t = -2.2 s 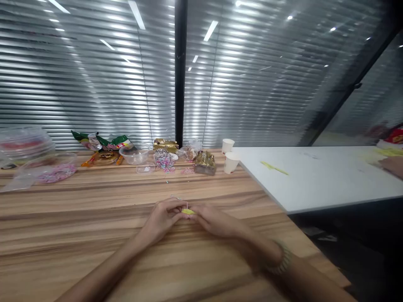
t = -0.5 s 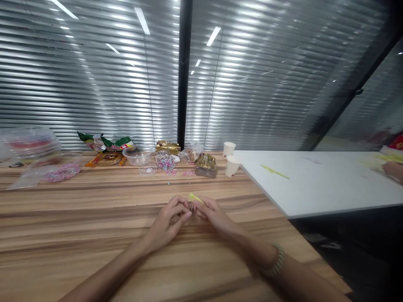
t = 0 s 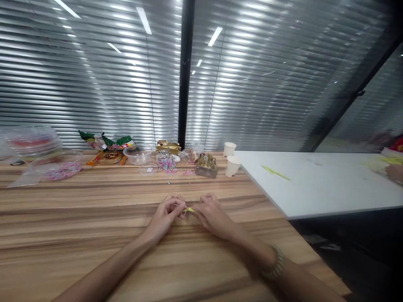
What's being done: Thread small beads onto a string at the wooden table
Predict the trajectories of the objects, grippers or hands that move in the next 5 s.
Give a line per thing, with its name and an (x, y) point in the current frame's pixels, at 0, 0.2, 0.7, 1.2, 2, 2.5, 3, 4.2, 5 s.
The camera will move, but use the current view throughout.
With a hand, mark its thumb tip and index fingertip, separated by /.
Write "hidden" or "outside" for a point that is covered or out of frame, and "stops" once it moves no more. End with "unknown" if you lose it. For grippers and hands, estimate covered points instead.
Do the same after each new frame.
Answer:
folded yellow strip bundle: (191, 210) (192, 202) (188, 215) (197, 208) (200, 195) (197, 204) (197, 205) (191, 201) (195, 196)
left hand: (187, 205)/(186, 215) (190, 211)/(194, 214) (181, 201)/(187, 209) (189, 208)/(188, 210) (182, 210)/(180, 213) (188, 211)/(191, 209) (189, 212)/(191, 207) (187, 208)/(186, 196) (194, 220)/(197, 227)
right hand: (195, 212)/(194, 218) (193, 206)/(193, 215) (189, 218)/(193, 230) (190, 210)/(187, 207) (196, 196)/(195, 203) (188, 211)/(189, 212) (190, 211)/(191, 214) (193, 205)/(186, 207) (196, 199)/(198, 211)

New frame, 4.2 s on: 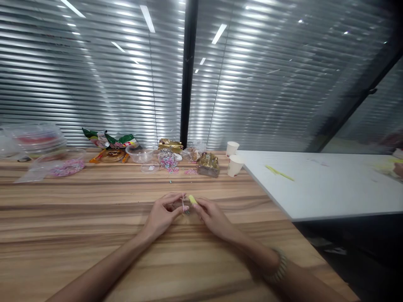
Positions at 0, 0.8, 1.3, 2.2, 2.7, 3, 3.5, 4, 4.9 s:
folded yellow strip bundle: (193, 200) (197, 195) (189, 208) (192, 210) (110, 198) hidden hidden hidden hidden
left hand: (188, 207)/(188, 195) (195, 220)/(198, 226) (186, 202)/(187, 212) (186, 205)/(185, 208) (99, 206)/(99, 205) unknown
right hand: (194, 204)/(187, 206) (198, 198)/(199, 210) (194, 212)/(190, 218) (189, 213)/(184, 211) (192, 211)/(187, 209) (190, 213)/(184, 211) (199, 201)/(191, 201) (258, 163)/(255, 161) (278, 178)/(276, 179)

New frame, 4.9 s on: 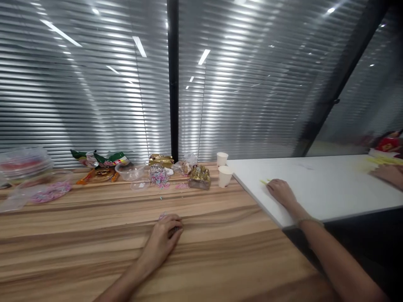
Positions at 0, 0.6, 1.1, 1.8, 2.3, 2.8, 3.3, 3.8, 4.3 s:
folded yellow strip bundle: (266, 182) (269, 183) (242, 194) (193, 211) (190, 223) (187, 231) (192, 226) (192, 218) (185, 219)
left hand: (181, 228)/(186, 231) (181, 225)/(184, 223) (166, 212)/(170, 210) (174, 218)/(175, 222) (176, 217)/(178, 213) (180, 221)/(182, 224) (180, 220)/(182, 215) (181, 219)/(176, 201) (179, 221)/(174, 201)
right hand: (269, 186)/(268, 187) (276, 185)/(274, 187) (242, 200)/(239, 197) (192, 211)/(187, 207) (188, 216)/(179, 224) (183, 229)/(178, 240) (188, 216)/(183, 230) (191, 212)/(186, 220) (187, 219)/(185, 230)

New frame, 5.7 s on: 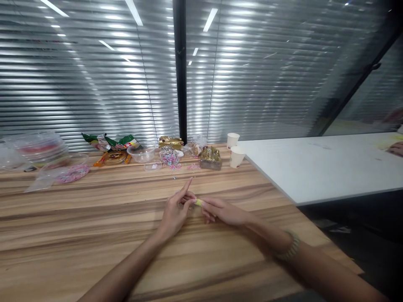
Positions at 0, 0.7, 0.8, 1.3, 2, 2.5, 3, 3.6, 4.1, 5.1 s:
folded yellow strip bundle: (199, 202) (204, 187) (204, 189) (201, 203) (207, 195) (212, 192) (212, 186) (209, 194) (209, 193) (198, 201)
left hand: (194, 199)/(191, 178) (200, 202)/(199, 185) (199, 199)/(198, 189) (200, 200)/(196, 192) (198, 200)/(197, 202) (178, 190)/(178, 192) (181, 196)/(182, 198) (200, 199)/(197, 205) (202, 202)/(204, 209) (202, 205)/(202, 198)
right hand: (202, 204)/(204, 216) (208, 190)/(208, 198) (207, 193)/(207, 202) (205, 205)/(202, 208) (203, 200)/(200, 194) (209, 187)/(209, 197) (210, 188)/(208, 192) (202, 200)/(202, 202) (203, 196)/(207, 202) (202, 202)/(202, 212)

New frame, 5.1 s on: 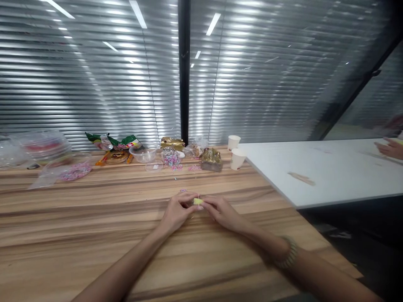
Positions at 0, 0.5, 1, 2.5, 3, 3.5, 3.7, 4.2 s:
folded yellow strip bundle: (198, 201) (206, 191) (199, 202) hidden (2, 200) stops
beige strip bundle: (302, 179) (302, 179) (302, 179) hidden (247, 176) (203, 187) (201, 192) (197, 199)
left hand: (202, 206)/(202, 199) (205, 206)/(209, 214) (199, 198)/(199, 205) unknown
right hand: (202, 203)/(203, 213) (208, 193)/(211, 204) (205, 206)/(202, 209) unknown

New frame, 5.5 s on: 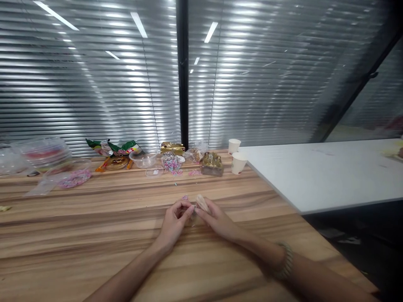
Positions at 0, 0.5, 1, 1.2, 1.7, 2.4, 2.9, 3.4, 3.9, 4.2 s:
beige strip bundle: (201, 202) (201, 202) (206, 197) (207, 197) (200, 201) (195, 207) (195, 215) (195, 214) (193, 216) (192, 218)
left hand: (195, 208)/(193, 212) (197, 209)/(196, 214) (199, 212)/(198, 218) (200, 212)/(199, 219) (191, 205)/(192, 200) (193, 210)/(195, 203) (194, 216)/(196, 215) (197, 217)/(196, 218) (195, 219)/(194, 223) (193, 220)/(193, 225)
right hand: (196, 209)/(192, 206) (196, 207)/(194, 208) (200, 202)/(202, 203) (201, 201)/(203, 203) (201, 204)/(195, 210) (197, 206)/(196, 218) (197, 216)/(202, 228) (198, 214)/(201, 226) (196, 216)/(202, 230) (194, 219)/(202, 232)

